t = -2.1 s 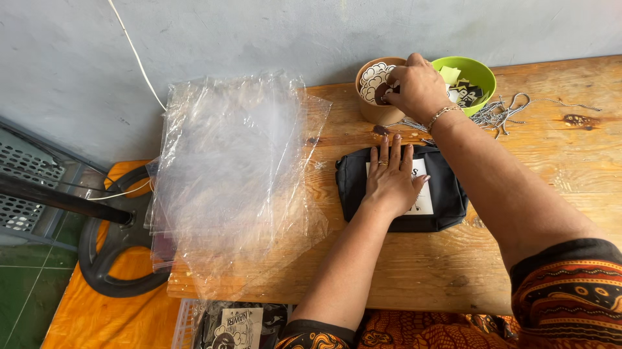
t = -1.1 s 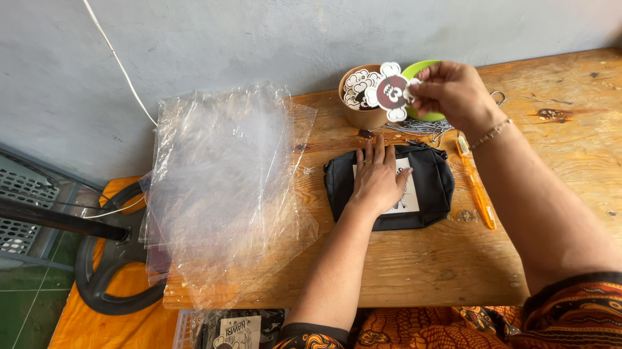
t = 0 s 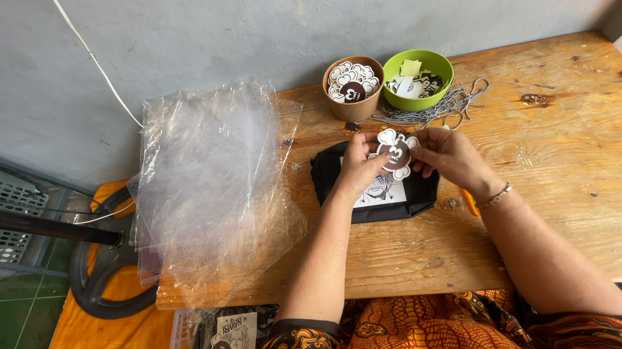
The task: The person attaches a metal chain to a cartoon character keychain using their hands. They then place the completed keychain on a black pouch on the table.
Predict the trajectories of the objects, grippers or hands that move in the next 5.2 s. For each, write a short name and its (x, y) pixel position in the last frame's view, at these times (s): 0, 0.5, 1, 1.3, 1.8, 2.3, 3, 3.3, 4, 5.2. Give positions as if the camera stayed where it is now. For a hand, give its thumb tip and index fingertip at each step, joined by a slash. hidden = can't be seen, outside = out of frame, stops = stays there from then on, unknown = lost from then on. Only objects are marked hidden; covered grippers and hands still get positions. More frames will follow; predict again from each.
brown and white skull keychain tag: (395, 154) (403, 198) (404, 178) (396, 174) (393, 175) (393, 176) (394, 176) (394, 176) (394, 177) (397, 169)
short metal ball chain: hidden hidden hidden hidden hidden hidden hidden hidden (432, 126) (392, 152)
black pouch with white printed patch: (374, 180) (383, 199) (379, 202) (377, 200) (363, 200) stops
left hand: (391, 155)/(377, 137) (383, 177)/(373, 158) (404, 163)/(407, 149) (393, 160)/(397, 151) (391, 159)/(395, 151) (394, 161)/(395, 152) (394, 162)/(393, 153) (394, 162)/(395, 154) (396, 159)/(395, 153) (391, 156)/(390, 140)
right hand: (411, 153)/(409, 143) (410, 182)/(399, 175) (406, 167)/(403, 155) (420, 157)/(420, 150) (435, 133)/(435, 130) (404, 126)/(400, 124) (409, 135)/(411, 135) (421, 134)/(423, 130) (442, 115)/(442, 120) (398, 158)/(400, 155)

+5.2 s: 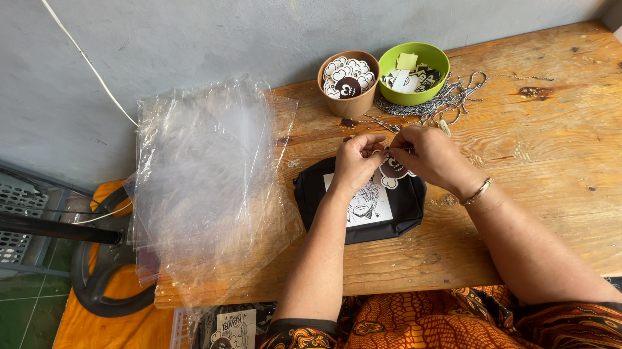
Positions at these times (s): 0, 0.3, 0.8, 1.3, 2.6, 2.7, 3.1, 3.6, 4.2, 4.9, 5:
brown and white skull keychain tag: (394, 166) (394, 165) (397, 163) (399, 162) (403, 165) (402, 165) (403, 162) (399, 160) (400, 156) (398, 151) (399, 152)
left hand: (387, 153)/(386, 136) (388, 153)/(387, 135) (392, 153)/(387, 135) (393, 151)/(389, 133) (395, 146)/(397, 146) (394, 144)/(398, 144) (394, 143)/(396, 142) (387, 136)/(391, 140) (391, 143)/(394, 136) (395, 145)/(389, 132) (396, 146)/(391, 133)
right hand: (394, 154)/(396, 151) (396, 147)/(398, 143) (396, 143)/(394, 139) (401, 143)/(399, 138) (398, 148)/(399, 142) (396, 147)/(398, 141) (395, 151)/(398, 144) (391, 149)/(391, 144) (397, 143)/(396, 137) (398, 138)/(394, 134) (401, 138)/(396, 132)

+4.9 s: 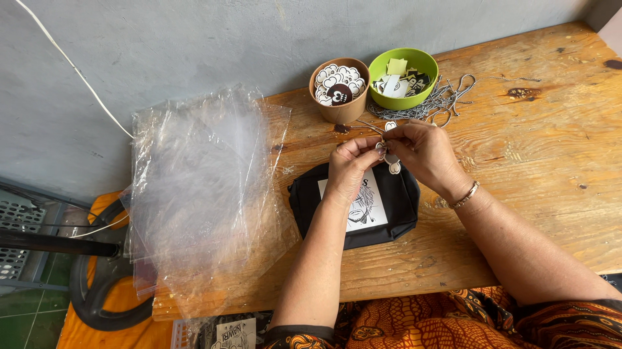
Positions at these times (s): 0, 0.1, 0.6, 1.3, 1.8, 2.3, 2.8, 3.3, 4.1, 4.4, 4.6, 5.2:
brown and white skull keychain tag: (391, 155) (392, 155) (393, 161) (393, 162) (393, 161) (393, 162) (381, 166) (390, 172) (398, 174) (402, 180) stops
short metal ball chain: (383, 142) (384, 142) (387, 145) (388, 147) (389, 148) (387, 147) (383, 149) (379, 151) (390, 149) (390, 153) (389, 152) (383, 150)
left hand: (387, 149)/(381, 137) (388, 150)/(383, 137) (388, 151)/(385, 139) (384, 147)/(387, 147) (387, 144)/(388, 149) (358, 135)/(366, 139) (359, 137)/(357, 139) (373, 140)/(370, 144) (388, 149)/(384, 151) (380, 141)/(381, 146) (377, 140)/(379, 146) (376, 141)/(374, 147)
right hand: (390, 142)/(385, 138) (392, 142)/(387, 136) (396, 147)/(390, 140) (393, 151)/(388, 145) (391, 153)/(386, 148) (390, 157)/(383, 145) (376, 171)/(368, 152) (394, 161)/(385, 156) (394, 161)/(392, 151) (391, 144)/(388, 138) (394, 144)/(389, 135) (388, 154)/(383, 149)

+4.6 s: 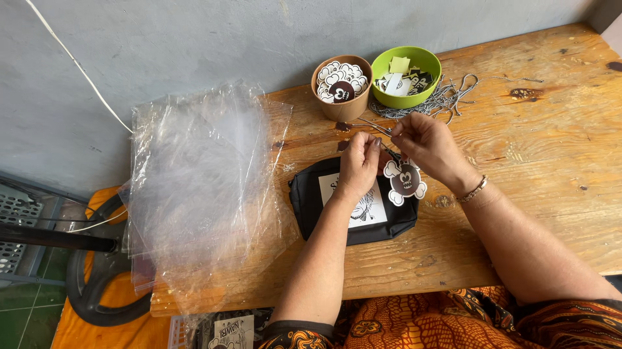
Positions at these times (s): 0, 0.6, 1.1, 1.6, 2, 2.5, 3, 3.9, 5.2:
brown and white skull keychain tag: (405, 180) (403, 181) (408, 182) (400, 184) (385, 189) stops
short metal ball chain: (391, 150) (385, 149) (389, 156) hidden hidden hidden hidden hidden (372, 159)
left hand: (379, 138)/(381, 145) (379, 140)/(375, 146) (381, 165)/(373, 154) (367, 158)/(373, 141) (374, 139)/(370, 143) (370, 135)/(365, 141) (366, 139)/(350, 141) (360, 147)/(361, 148) (363, 145)/(366, 149)
right hand: (396, 143)/(391, 134) (390, 153)/(385, 147) (393, 156)/(390, 155) (378, 155)/(377, 155) (379, 149)/(377, 145) (377, 150)/(377, 148) (376, 149)/(376, 147) (376, 149)/(377, 144) (376, 153)/(373, 150)

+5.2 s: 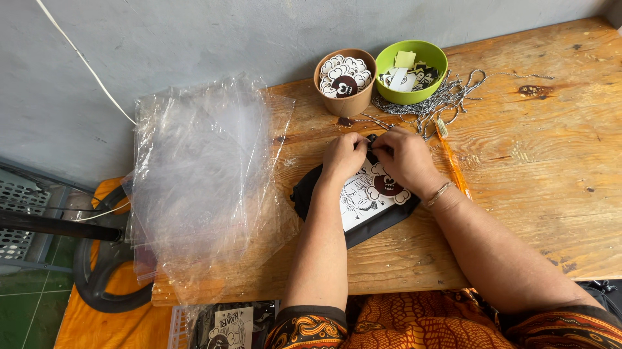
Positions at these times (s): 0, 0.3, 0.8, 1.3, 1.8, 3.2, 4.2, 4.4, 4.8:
short metal ball chain: (374, 155) (384, 156) (374, 150) (380, 157) (382, 157) hidden hidden hidden (376, 142)
left hand: (366, 141)/(369, 145) (366, 146)/(369, 145) (368, 147)/(369, 146) (367, 149)/(369, 146) (367, 151)/(368, 147) (362, 161)/(368, 159) (363, 151)/(366, 143) (363, 148)/(366, 140) (370, 146)/(370, 134)
right hand: (379, 149)/(376, 146) (406, 125)/(403, 121) (380, 155)/(382, 154) (383, 154)/(386, 151) (383, 148)/(381, 145) (374, 154)/(377, 150) (375, 151)/(378, 150) (376, 149)/(378, 149) (380, 144)/(382, 144)

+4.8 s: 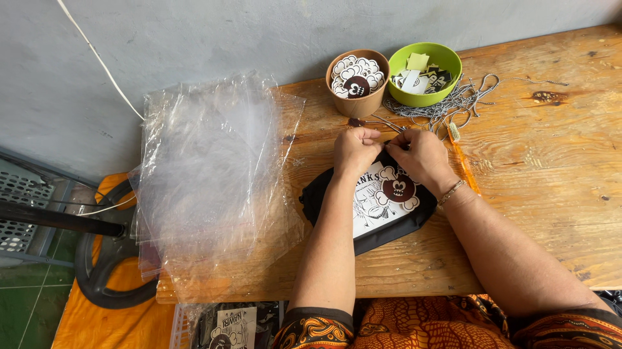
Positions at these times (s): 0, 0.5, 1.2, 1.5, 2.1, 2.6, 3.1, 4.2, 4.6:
short metal ball chain: (386, 144) (389, 140) hidden hidden hidden hidden hidden (386, 158) (386, 158)
left hand: (380, 148)/(380, 136) (382, 141)/(383, 126) (380, 143)/(386, 144) (381, 146)/(382, 149) (380, 147)/(381, 145) (383, 150)/(383, 152) (379, 153)/(377, 156) (371, 140)/(367, 147) (370, 142)/(368, 148)
right hand: (391, 147)/(392, 147) (396, 141)/(394, 140) (387, 147)/(391, 144) (385, 149)/(390, 147) (382, 154)/(387, 153) (383, 153)/(386, 154) (381, 155)/(386, 154) (411, 159)/(425, 166) (391, 171)/(398, 169)

